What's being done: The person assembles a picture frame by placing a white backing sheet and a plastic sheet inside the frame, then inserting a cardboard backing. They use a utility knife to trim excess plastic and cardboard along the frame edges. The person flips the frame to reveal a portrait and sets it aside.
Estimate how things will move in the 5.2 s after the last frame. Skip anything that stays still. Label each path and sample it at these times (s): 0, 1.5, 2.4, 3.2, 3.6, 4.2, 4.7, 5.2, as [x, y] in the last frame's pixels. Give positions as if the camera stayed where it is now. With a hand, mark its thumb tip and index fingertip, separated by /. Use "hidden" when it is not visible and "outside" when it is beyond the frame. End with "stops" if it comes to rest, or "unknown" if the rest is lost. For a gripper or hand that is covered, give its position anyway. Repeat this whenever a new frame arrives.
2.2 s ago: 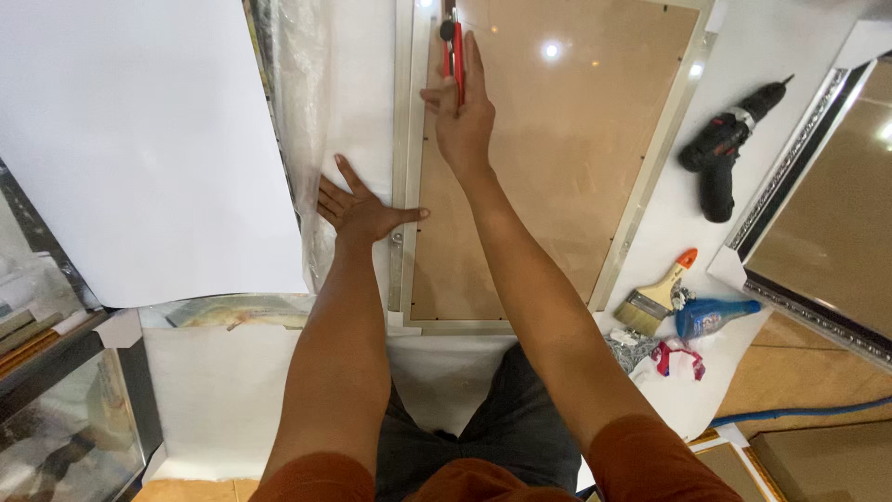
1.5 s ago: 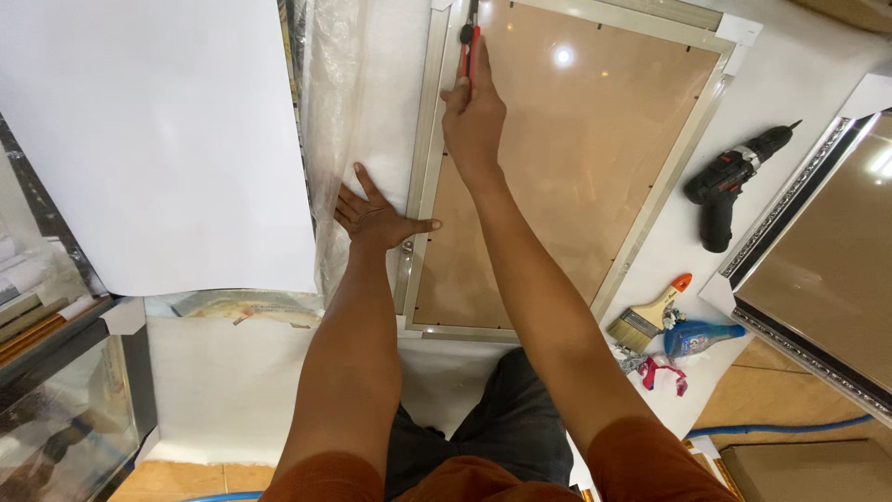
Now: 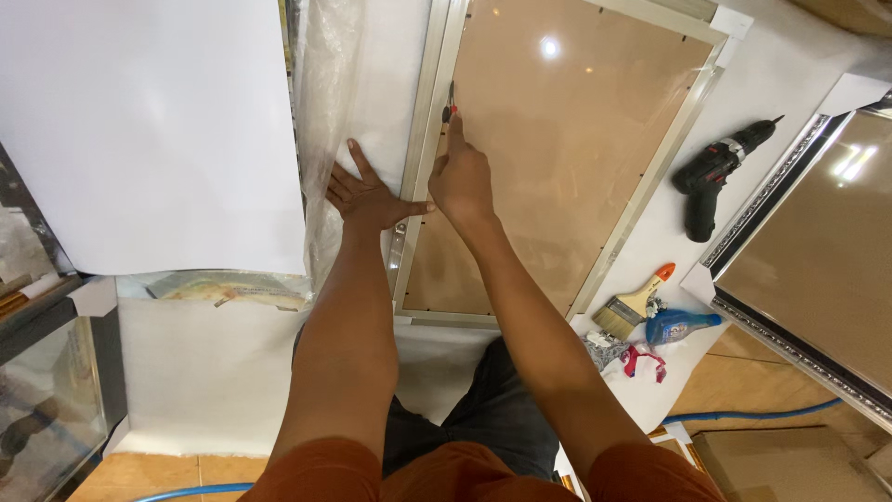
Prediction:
red utility knife: [452, 112] [438, 218] [425, 282] [413, 333] [414, 344] [619, 289] [698, 133] [725, 98]
left hand: [431, 208]/[343, 142] [416, 236]/[362, 180] [414, 231]/[362, 178] [415, 219]/[368, 194] [416, 219]/[368, 184] [448, 193]/[376, 136] [466, 178]/[377, 119] [466, 175]/[373, 113]
right hand: [446, 163]/[465, 113] [434, 251]/[450, 212] [419, 316]/[432, 282] [408, 371]/[423, 333] [406, 382]/[419, 345] [614, 302]/[633, 282] [705, 132]/[706, 130] [713, 121]/[746, 86]

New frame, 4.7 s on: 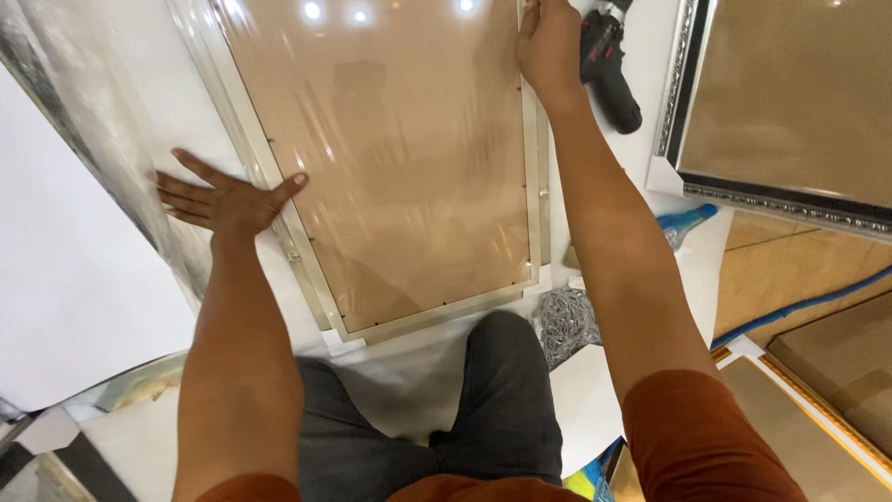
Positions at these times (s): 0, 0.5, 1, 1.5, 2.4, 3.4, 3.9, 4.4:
red utility knife: [525, 8] outside outside [524, 15] [529, 110] [528, 129] [533, 142] [530, 143]
right hand: [533, 4]/[531, 1] outside outside [537, 60]/[533, 8] [537, 160]/[537, 108] [532, 174]/[536, 125] [530, 153]/[547, 133] [525, 150]/[537, 172]

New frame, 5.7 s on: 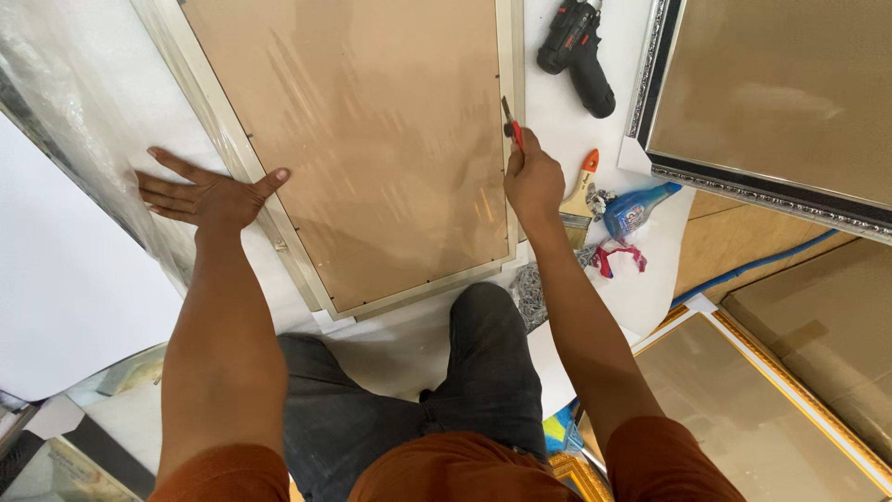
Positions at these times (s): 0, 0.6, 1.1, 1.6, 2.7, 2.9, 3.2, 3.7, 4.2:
red utility knife: [514, 132] [515, 137] [513, 148] [510, 148] [506, 176] [506, 185] [510, 202] [508, 234] [508, 259]
right hand: [515, 147]/[519, 129] [517, 149]/[518, 138] [514, 163]/[517, 148] [513, 169]/[528, 133] [511, 204]/[511, 170] [511, 213]/[511, 179] [512, 231]/[515, 198] [510, 261]/[513, 229] [511, 286]/[511, 256]

